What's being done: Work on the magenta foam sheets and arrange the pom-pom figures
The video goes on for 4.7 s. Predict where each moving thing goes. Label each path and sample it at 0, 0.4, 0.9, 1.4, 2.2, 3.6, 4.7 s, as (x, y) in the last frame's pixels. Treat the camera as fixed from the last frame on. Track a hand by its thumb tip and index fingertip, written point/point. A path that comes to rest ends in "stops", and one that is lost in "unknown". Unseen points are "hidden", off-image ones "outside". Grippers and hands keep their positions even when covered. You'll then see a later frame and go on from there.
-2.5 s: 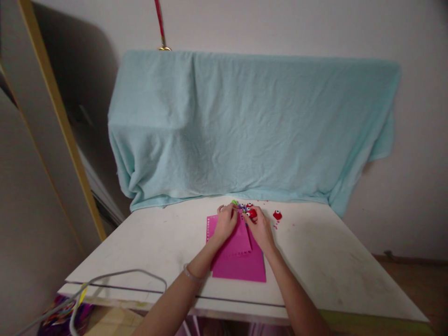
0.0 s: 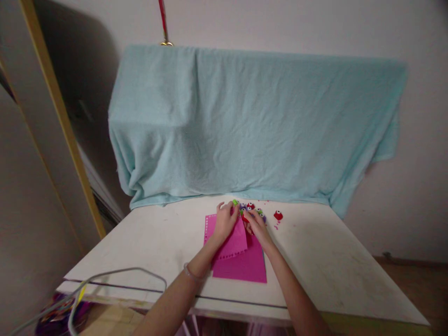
right hand: (246, 213)/(246, 217) (246, 212)/(245, 217) (246, 212)/(246, 217) (243, 213)/(245, 217) (243, 217)/(243, 219) (237, 224)/(239, 219) (238, 222)/(238, 219)

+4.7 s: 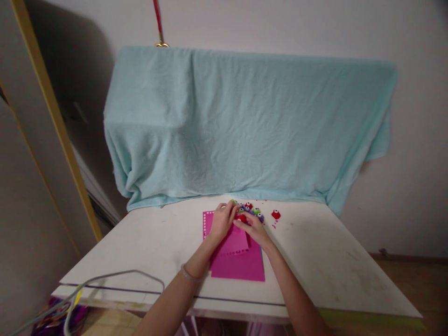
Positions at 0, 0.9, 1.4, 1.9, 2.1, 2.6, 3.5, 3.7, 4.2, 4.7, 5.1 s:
red googly-eyed figure punch: (242, 218) (243, 218) (245, 215) (247, 214) (247, 213) (251, 211) (244, 218) stops
right hand: (236, 222)/(236, 218) (239, 220)/(239, 221) (241, 214)/(239, 214) (248, 209)/(244, 211) (248, 209)/(244, 211) (252, 207)/(247, 212) (242, 213)/(238, 211) stops

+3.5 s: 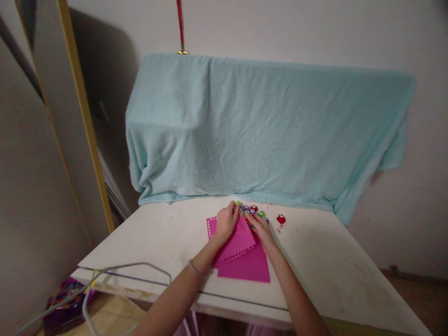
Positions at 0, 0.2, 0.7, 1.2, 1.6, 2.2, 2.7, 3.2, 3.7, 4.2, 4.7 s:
magenta sheet with punched edges: (232, 237) (231, 238) (231, 237) (231, 237) (231, 237) (231, 237) (231, 236) (231, 236) (227, 228) stops

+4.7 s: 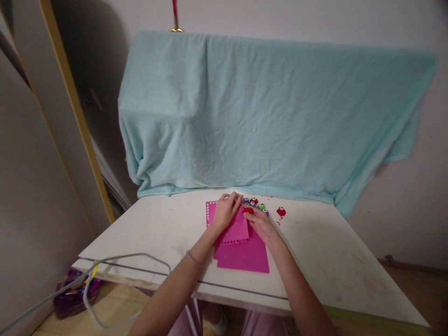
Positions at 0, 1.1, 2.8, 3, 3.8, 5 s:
right hand: (245, 214)/(243, 206) (252, 205)/(248, 207) (243, 212)/(245, 210) unknown

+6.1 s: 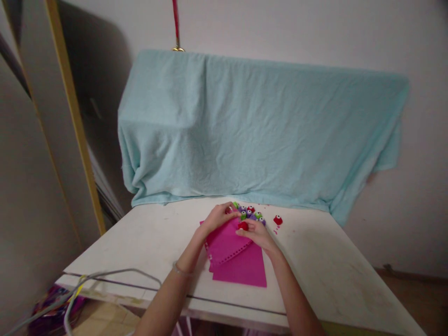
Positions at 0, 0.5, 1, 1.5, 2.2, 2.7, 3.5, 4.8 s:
red googly-eyed figure punch: (243, 226) (243, 225) (243, 226) (243, 226) (243, 225) (243, 224) (244, 221) (252, 220)
left hand: (239, 214)/(236, 213) (237, 221)/(236, 221) (231, 226)/(234, 223) (238, 220)/(234, 222) (238, 219)/(234, 221) (238, 217)/(234, 220) stops
right hand: (239, 233)/(239, 226) (239, 231)/(238, 227) (238, 232)/(238, 227) (239, 230)/(239, 228) (238, 230)/(239, 226) (237, 227)/(238, 224) (238, 223)/(239, 220) (250, 212)/(248, 218)

